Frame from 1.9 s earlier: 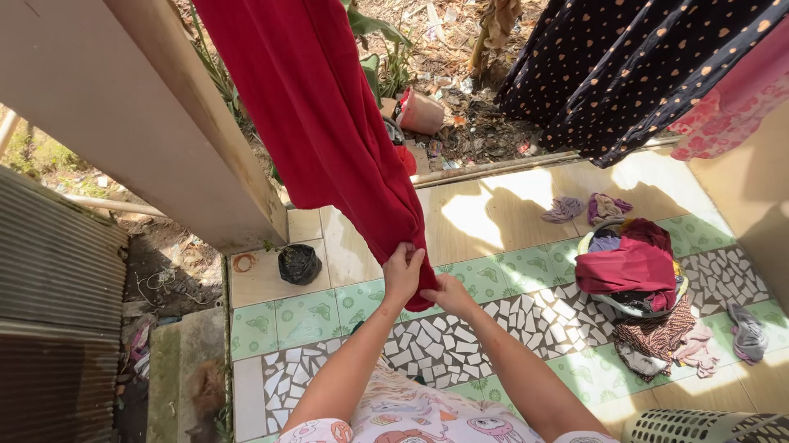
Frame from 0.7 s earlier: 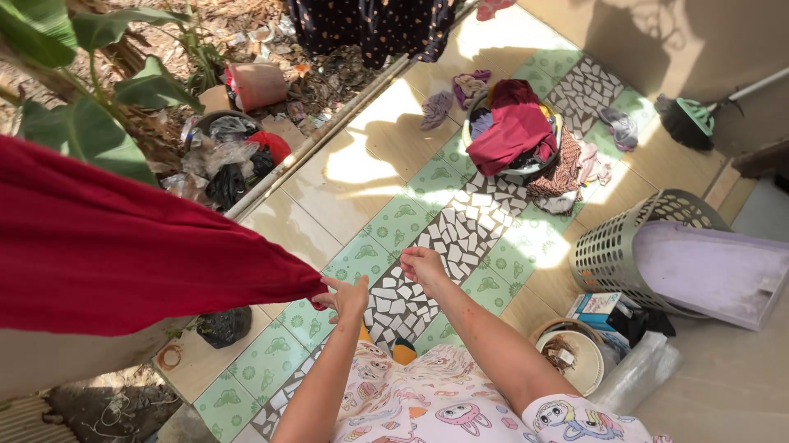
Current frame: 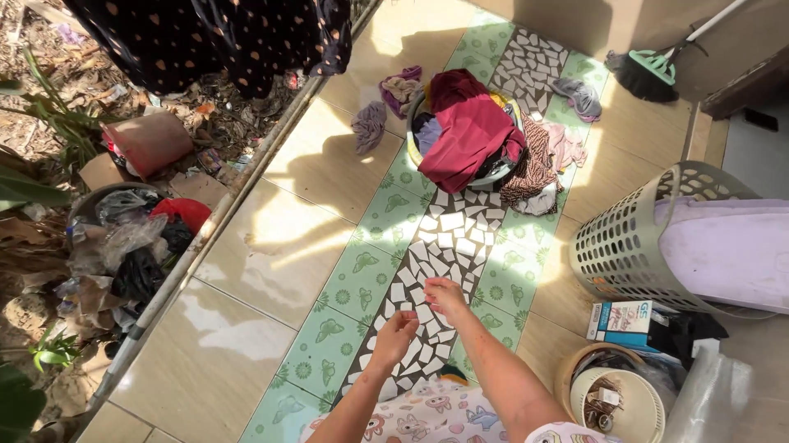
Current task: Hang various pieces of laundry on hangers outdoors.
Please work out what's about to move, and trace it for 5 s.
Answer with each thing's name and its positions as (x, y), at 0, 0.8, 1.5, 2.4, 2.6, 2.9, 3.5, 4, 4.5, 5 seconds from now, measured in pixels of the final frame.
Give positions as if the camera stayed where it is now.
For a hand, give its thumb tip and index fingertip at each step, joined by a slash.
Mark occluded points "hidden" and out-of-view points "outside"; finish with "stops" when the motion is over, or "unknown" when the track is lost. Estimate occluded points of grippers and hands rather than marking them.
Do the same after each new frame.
round laundry basin: (466, 138) (452, 126) (437, 165) (427, 226) (426, 230) (425, 228) (411, 237) (406, 245) (409, 245) (414, 254)
maroon garment: (466, 132) (466, 132) (466, 132) (444, 214) (443, 217) (448, 215) (422, 217) (503, 227) (472, 178) (442, 216)
red and navy striped shirt: hidden hidden hidden hidden hidden hidden hidden (400, 233) (400, 233) (421, 218)
left hand: (414, 321)/(414, 317) (402, 266)/(401, 261) (407, 270)/(405, 265) (413, 273)/(408, 265) (412, 273)/(403, 255) (420, 268)/(411, 259) (404, 281)/(397, 279) (385, 274)/(382, 278) (392, 268)/(391, 271) (396, 273)/(394, 279)
right hand: (426, 286)/(425, 281) (449, 167)/(453, 169) (446, 206)/(447, 206) (459, 254)/(465, 262) (474, 256)/(479, 263) (504, 225)/(498, 222) (434, 231)/(439, 220) (583, 220)/(581, 194) (477, 156)/(512, 115) (442, 207)/(437, 194)

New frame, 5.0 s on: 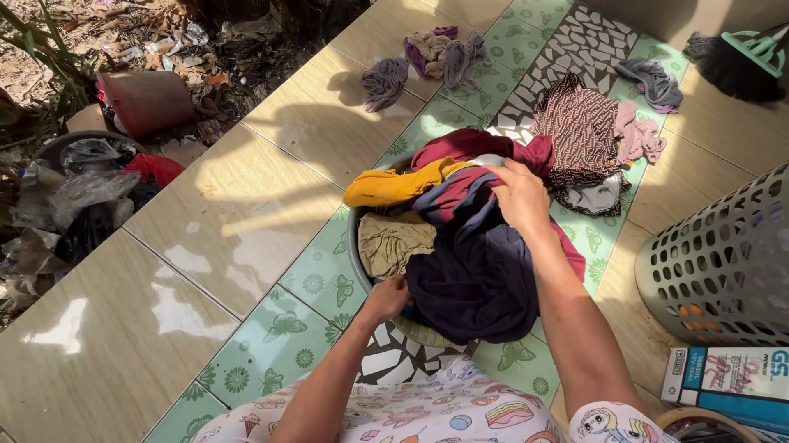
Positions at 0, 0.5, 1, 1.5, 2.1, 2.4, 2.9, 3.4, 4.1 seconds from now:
red and navy striped shirt: (462, 197) (546, 163) (418, 210) (403, 189) (313, 264) (277, 306) outside outside hidden
left hand: (412, 281)/(407, 290) (477, 268)/(441, 217) (360, 206)/(373, 200) (335, 163)/(357, 171) (334, 189)/(349, 193) (283, 365)/(244, 309) outside unknown
right hand: (495, 186)/(489, 165) (643, 125)/(634, 105) (479, 222)/(484, 213) (438, 199)/(472, 127) (355, 257)/(350, 219) (274, 203)/(265, 205) outside unknown

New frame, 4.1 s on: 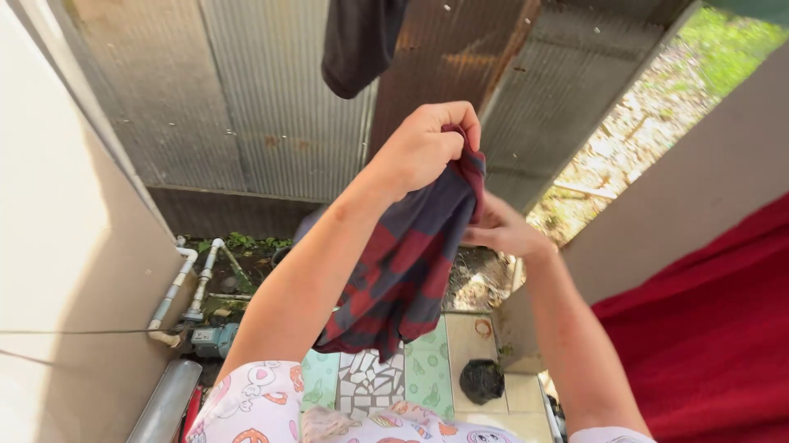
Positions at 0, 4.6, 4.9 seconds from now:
red and navy striped shirt: (401, 258) (413, 243) (421, 242)
peach plastic hanger: hidden (777, 82) (725, 105)
left hand: (455, 149)/(474, 146) (458, 130)/(490, 102) (470, 149)/(512, 124)
right hand: (467, 237)/(456, 179) outside unknown

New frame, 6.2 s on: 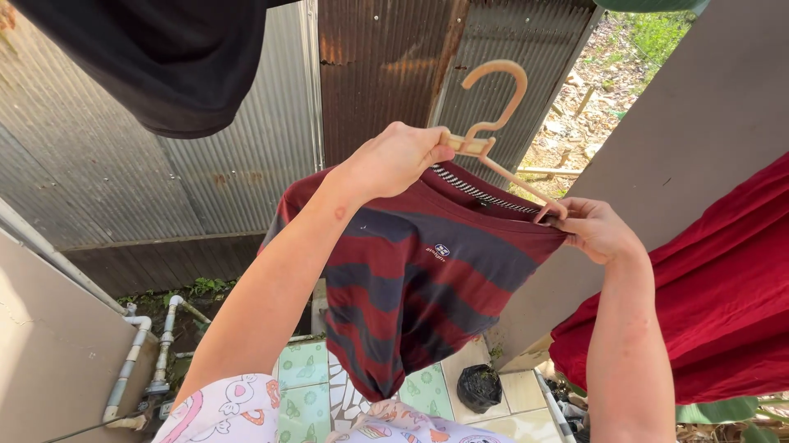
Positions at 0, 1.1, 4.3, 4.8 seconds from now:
red and navy striped shirt: (413, 271) (447, 262) (740, 27) (715, 152)
peach plastic hanger: (475, 154) (512, 159) hidden hidden
left hand: (455, 144)/(451, 145) (418, 140)/(417, 149) (646, 228)/(656, 182) (597, 105)/(599, 80)
right hand: (554, 215)/(553, 209) (547, 112)/(542, 116) unknown

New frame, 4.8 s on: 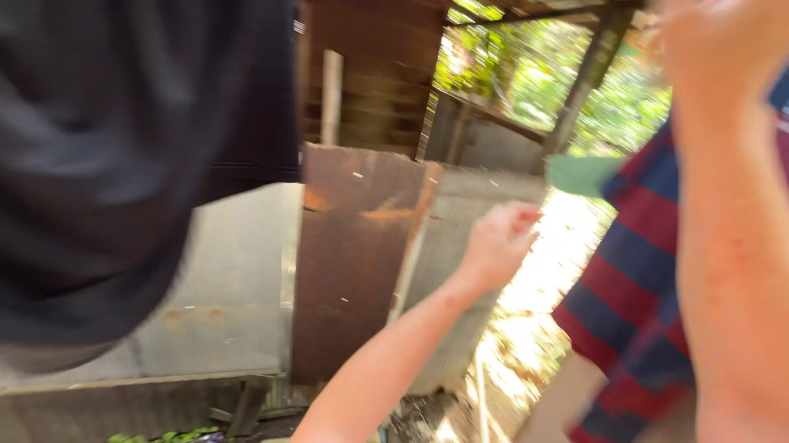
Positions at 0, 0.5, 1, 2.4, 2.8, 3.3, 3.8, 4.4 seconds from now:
left hand: (537, 236)/(534, 215) (336, 182)/(331, 167) (337, 217)/(336, 207) outside outside outside outside unknown
right hand: (647, 9)/(676, 47) outside unknown

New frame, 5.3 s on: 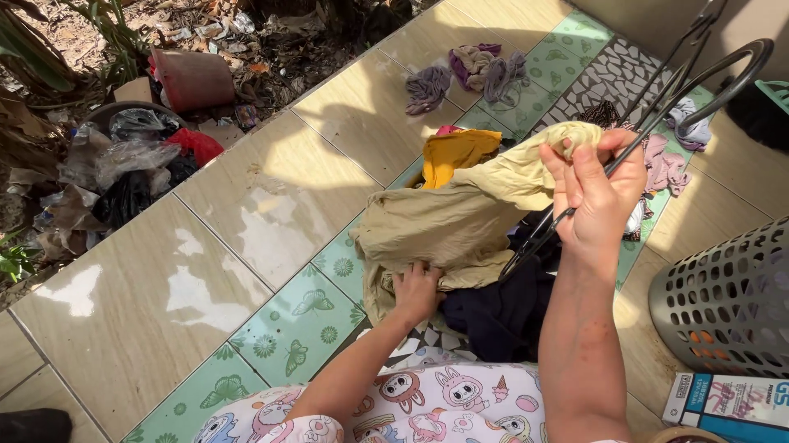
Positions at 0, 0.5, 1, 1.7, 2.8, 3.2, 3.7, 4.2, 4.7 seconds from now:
black plastic hanger: (623, 148) (465, 178) (485, 186) (500, 164) (482, 191) (468, 215) (428, 180) (408, 174) (391, 181)
beige shirt: (450, 228) (417, 240) (426, 260) (425, 274) (383, 260) (377, 263) (372, 266) (376, 251) (381, 253)
left hand: (450, 297)/(442, 265) (422, 187)/(441, 177) (441, 241)/(434, 230) (408, 245)/(400, 233) (347, 210)/(358, 201) (347, 217)/(360, 193) (368, 179)/(359, 188) (355, 180)/(342, 186) (348, 187)/(340, 188)
right hand: (584, 147)/(600, 144) (479, 210)/(471, 191) (463, 226)/(464, 204) (485, 222)/(480, 200) (519, 198)/(509, 189) (490, 222)/(483, 215) (419, 210)/(426, 205) (450, 202)/(439, 200) (490, 177)/(478, 176)

